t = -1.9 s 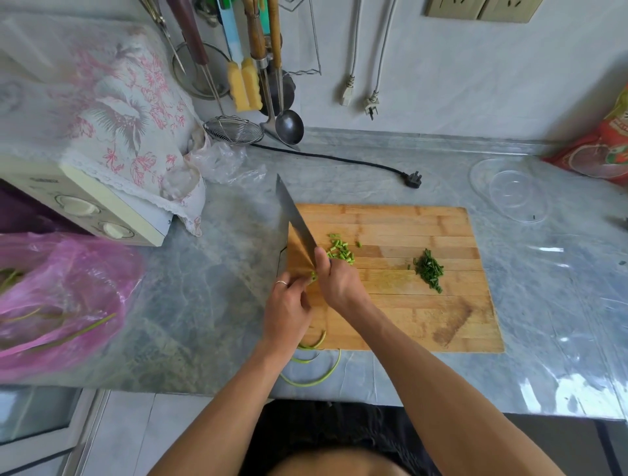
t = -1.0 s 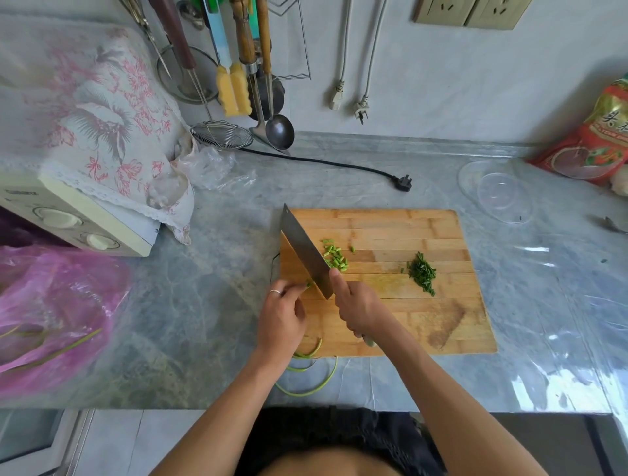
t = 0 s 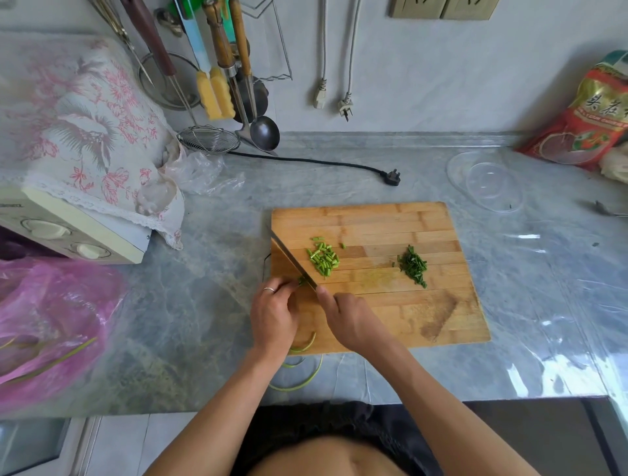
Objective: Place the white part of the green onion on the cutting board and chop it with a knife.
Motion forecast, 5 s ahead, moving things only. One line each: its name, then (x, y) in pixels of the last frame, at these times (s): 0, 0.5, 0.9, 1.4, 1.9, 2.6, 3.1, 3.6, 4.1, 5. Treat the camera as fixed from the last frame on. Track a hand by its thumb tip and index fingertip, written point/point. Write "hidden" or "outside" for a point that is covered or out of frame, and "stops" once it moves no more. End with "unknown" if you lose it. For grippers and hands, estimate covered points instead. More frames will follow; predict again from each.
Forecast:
kitchen cleaver: (296, 263) (306, 265) (310, 265) (301, 273) (299, 276) (297, 269) (315, 258) (295, 275) (292, 275) (300, 269)
bunch of long green onion stalks: (298, 283) (300, 283) (303, 285) (301, 285) (300, 285) (299, 287) (306, 347) (296, 289) (307, 349) (298, 286)
right hand: (319, 286)/(329, 315) (333, 283)/(335, 314) (333, 287)/(350, 323) (325, 301)/(341, 334) (322, 302)/(345, 336) (320, 296)/(341, 330) (332, 282)/(344, 319) (320, 302)/(342, 338) (312, 300)/(331, 335) (327, 299)/(350, 334)

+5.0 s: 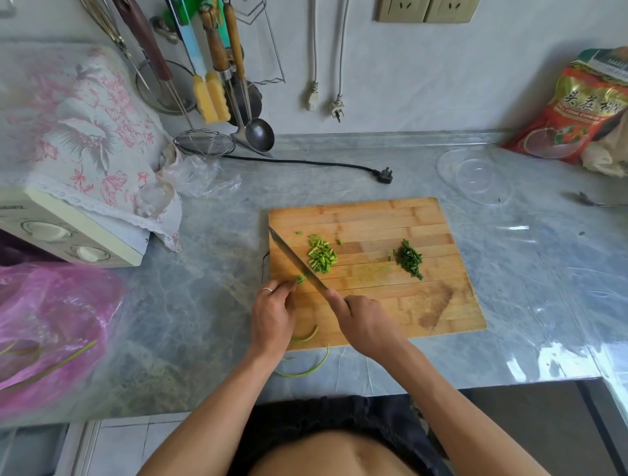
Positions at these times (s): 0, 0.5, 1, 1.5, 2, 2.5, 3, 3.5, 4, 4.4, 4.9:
kitchen cleaver: (299, 263) (295, 269) (295, 264) (294, 263) (285, 255) (303, 255) (304, 266) (299, 262) (295, 269) (292, 273) (288, 267)
bunch of long green onion stalks: (297, 283) (299, 276) (313, 330) (313, 329) (310, 330) (312, 330) (296, 281) (297, 281) (293, 282) (297, 280) (308, 331)
right hand: (326, 291)/(351, 324) (319, 296)/(341, 326) (317, 290)/(340, 321) (319, 291)/(339, 321) (303, 277)/(322, 308) (326, 272)/(340, 305) (327, 285)/(344, 321) (323, 285)/(343, 321) (319, 294)/(342, 328) (316, 297)/(337, 328) (307, 288)/(329, 319)

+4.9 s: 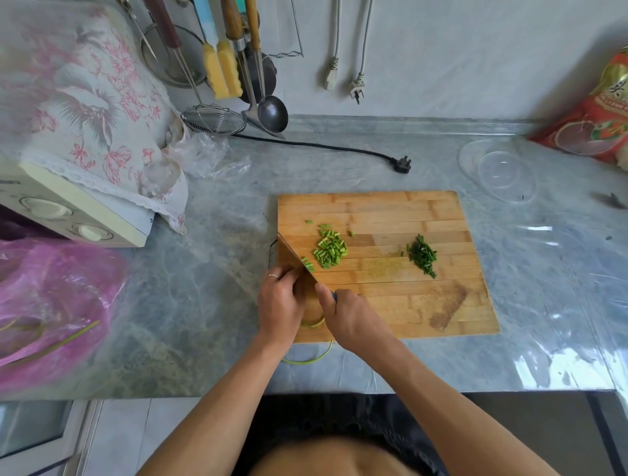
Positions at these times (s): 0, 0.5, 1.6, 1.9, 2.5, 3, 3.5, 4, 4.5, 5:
kitchen cleaver: (297, 259) (296, 252) (309, 263) (307, 259) (304, 263) (302, 251) (303, 261) (298, 268) (290, 259) (315, 253)
bunch of long green onion stalks: (314, 324) (314, 325) (302, 275) (303, 272) (296, 282) (317, 320) (291, 283) (289, 285) (287, 286) (296, 282)
right hand: (316, 282)/(337, 316) (315, 282)/(333, 313) (334, 291)/(356, 328) (335, 290)/(359, 327) (324, 291)/(339, 324) (325, 280)/(336, 311) (327, 289)/(352, 325) (320, 300)/(344, 333) (310, 287)/(331, 321) (335, 275)/(345, 315)

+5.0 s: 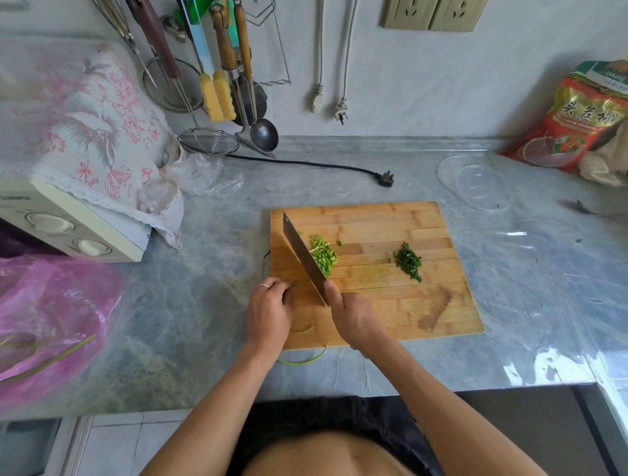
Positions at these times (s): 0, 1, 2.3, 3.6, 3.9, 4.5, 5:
kitchen cleaver: (307, 259) (295, 273) (290, 267) (289, 275) (285, 275) (284, 274) (306, 258)
bunch of long green onion stalks: (289, 290) (282, 298) (287, 293) (276, 298) (280, 294) stops
right hand: (326, 279)/(337, 318) (318, 297)/(329, 332) (310, 292)/(325, 324) (313, 303)/(333, 340) (311, 309)/(335, 340) (308, 305)/(330, 335) (327, 280)/(339, 318)

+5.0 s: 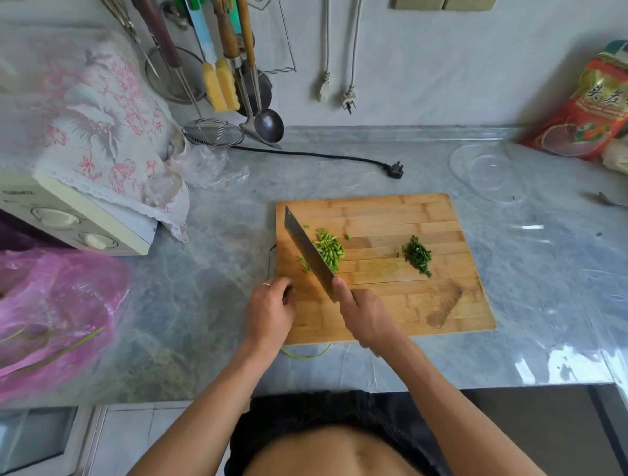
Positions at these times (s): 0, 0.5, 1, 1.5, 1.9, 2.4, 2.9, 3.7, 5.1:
kitchen cleaver: (311, 254) (318, 250) (314, 262) (314, 261) (325, 259) (301, 260) (310, 257) (311, 265) (294, 268)
left hand: (290, 291)/(293, 284) (287, 292)/(281, 286) (282, 308)/(281, 297) (285, 294)/(284, 287) (301, 304)/(298, 297) (239, 291)/(243, 291) (288, 295)/(284, 277) (282, 288)/(284, 284) (292, 300)/(293, 293)
right hand: (332, 276)/(344, 315) (342, 277)/(351, 315) (340, 290)/(352, 330) (340, 290)/(349, 326) (351, 290)/(364, 328) (328, 288)/(345, 323) (336, 285)/(355, 321) (338, 294)/(357, 326) (322, 296)/(345, 324)

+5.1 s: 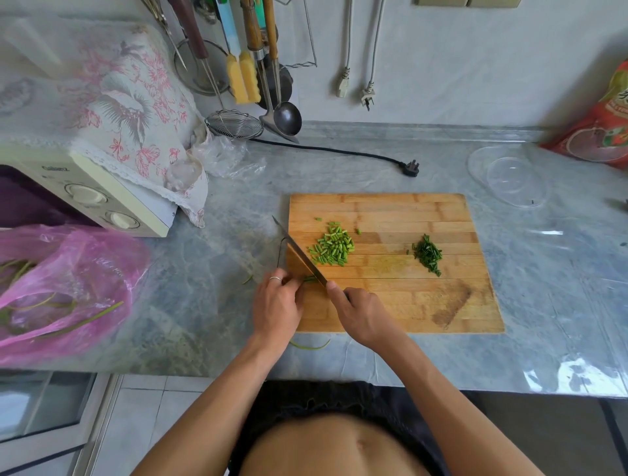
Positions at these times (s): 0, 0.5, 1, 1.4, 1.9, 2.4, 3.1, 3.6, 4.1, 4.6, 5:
kitchen cleaver: (303, 255) (307, 260) (305, 255) (299, 263) (299, 258) (313, 248) (298, 262) (294, 254) (311, 243) (308, 253) (294, 260)
bunch of long green onion stalks: (302, 281) (297, 274) (296, 276) (298, 277) (294, 285) (297, 276) (294, 278) (291, 284) (295, 280) (289, 279) (288, 281)
left hand: (300, 288)/(301, 281) (297, 278)/(296, 271) (297, 277)/(297, 273) (298, 279)/(299, 276) (297, 279)/(300, 275) (292, 281)/(296, 272) (294, 277)/(299, 273) (294, 276)/(301, 272) (297, 278)/(299, 274) (295, 277)/(294, 266) (294, 278)/(294, 273)
right hand: (329, 284)/(349, 312) (331, 284)/(344, 317) (331, 282)/(345, 316) (333, 287)/(343, 318) (321, 291)/(336, 318) (335, 275)/(354, 310) (319, 298)/(341, 325) (331, 302)/(326, 285) (327, 265)/(331, 299) (328, 279)/(350, 314) (318, 292)/(337, 326)

